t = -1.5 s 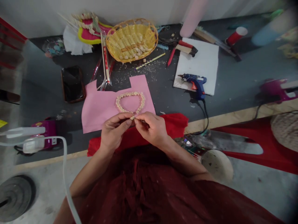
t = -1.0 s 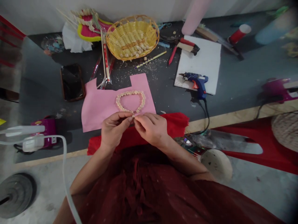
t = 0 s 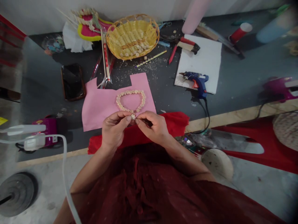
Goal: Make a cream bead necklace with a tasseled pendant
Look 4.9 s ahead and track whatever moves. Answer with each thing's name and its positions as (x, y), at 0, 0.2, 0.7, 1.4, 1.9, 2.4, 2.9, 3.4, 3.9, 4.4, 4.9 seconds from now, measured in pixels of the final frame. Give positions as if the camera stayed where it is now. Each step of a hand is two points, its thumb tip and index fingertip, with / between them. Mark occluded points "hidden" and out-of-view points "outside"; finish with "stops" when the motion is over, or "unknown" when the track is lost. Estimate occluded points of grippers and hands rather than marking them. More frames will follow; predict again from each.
cream bead pendant with tassel: (133, 117) (133, 118) (134, 120) (132, 115) (133, 114) (136, 118) (136, 118) (140, 121) (144, 123) stops
left hand: (132, 117)/(130, 114) (133, 118)/(131, 115) (132, 117)/(130, 114) (130, 110)/(128, 108) (130, 110)/(127, 108) (135, 115)/(131, 112) (135, 118)/(133, 115) (139, 121)/(137, 115) (142, 120)/(141, 116) (142, 117)/(139, 113) (140, 116)/(138, 114)
right hand: (137, 120)/(135, 122) (136, 120)/(136, 123) (136, 123)/(136, 115) (128, 121)/(136, 111) (136, 114)/(138, 109) (135, 115)/(137, 107) (137, 120)/(138, 118) (137, 119)/(141, 115) (144, 120)/(146, 117) (203, 85)/(207, 81) (201, 83)/(205, 90)

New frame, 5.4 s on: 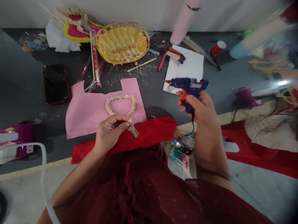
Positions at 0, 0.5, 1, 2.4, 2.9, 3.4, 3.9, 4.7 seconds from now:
blue hot glue gun: (190, 88) (162, 117) (159, 120) (159, 122) stops
right hand: (186, 94)/(182, 94) (162, 128)/(157, 128) (160, 131)/(155, 128) (157, 132)/(155, 127) (157, 132)/(156, 128) (158, 133)/(157, 128) (159, 132)/(157, 123) (157, 132)/(154, 125)

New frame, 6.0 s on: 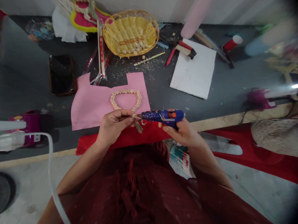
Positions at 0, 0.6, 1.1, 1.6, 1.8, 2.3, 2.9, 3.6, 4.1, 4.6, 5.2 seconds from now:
right hand: (163, 128)/(160, 126) (163, 128)/(161, 126) (163, 128)/(162, 126) (163, 128)/(161, 120) (162, 127)/(161, 117) (163, 128)/(161, 125) (163, 126)/(160, 125) stops

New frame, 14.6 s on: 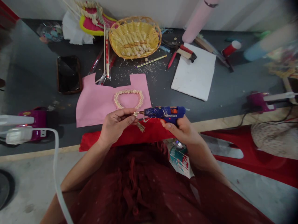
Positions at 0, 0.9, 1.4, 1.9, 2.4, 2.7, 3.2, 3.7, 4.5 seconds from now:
cream bead pendant with tassel: (138, 123) (139, 119) (138, 120) (139, 120) (142, 122) (145, 123) (140, 123) (139, 123) (135, 117)
blue hot glue gun: (168, 113) (171, 110) (177, 107) (201, 81) (197, 83) (200, 83) stops
left hand: (137, 117)/(135, 111) (138, 114)/(136, 108) (136, 114)/(133, 108) (136, 117)/(133, 110) (141, 119)/(139, 112) (146, 121)/(142, 113) (137, 120)/(135, 113) (138, 122)/(135, 114) (134, 116)/(134, 111)
right hand: (165, 124)/(163, 124) (174, 120)/(165, 116) (178, 117)/(170, 113) (198, 82)/(198, 86) (201, 84)/(206, 83) (161, 114)/(155, 99) (201, 102)/(202, 106) (169, 118)/(166, 113) (137, 128)/(138, 111)

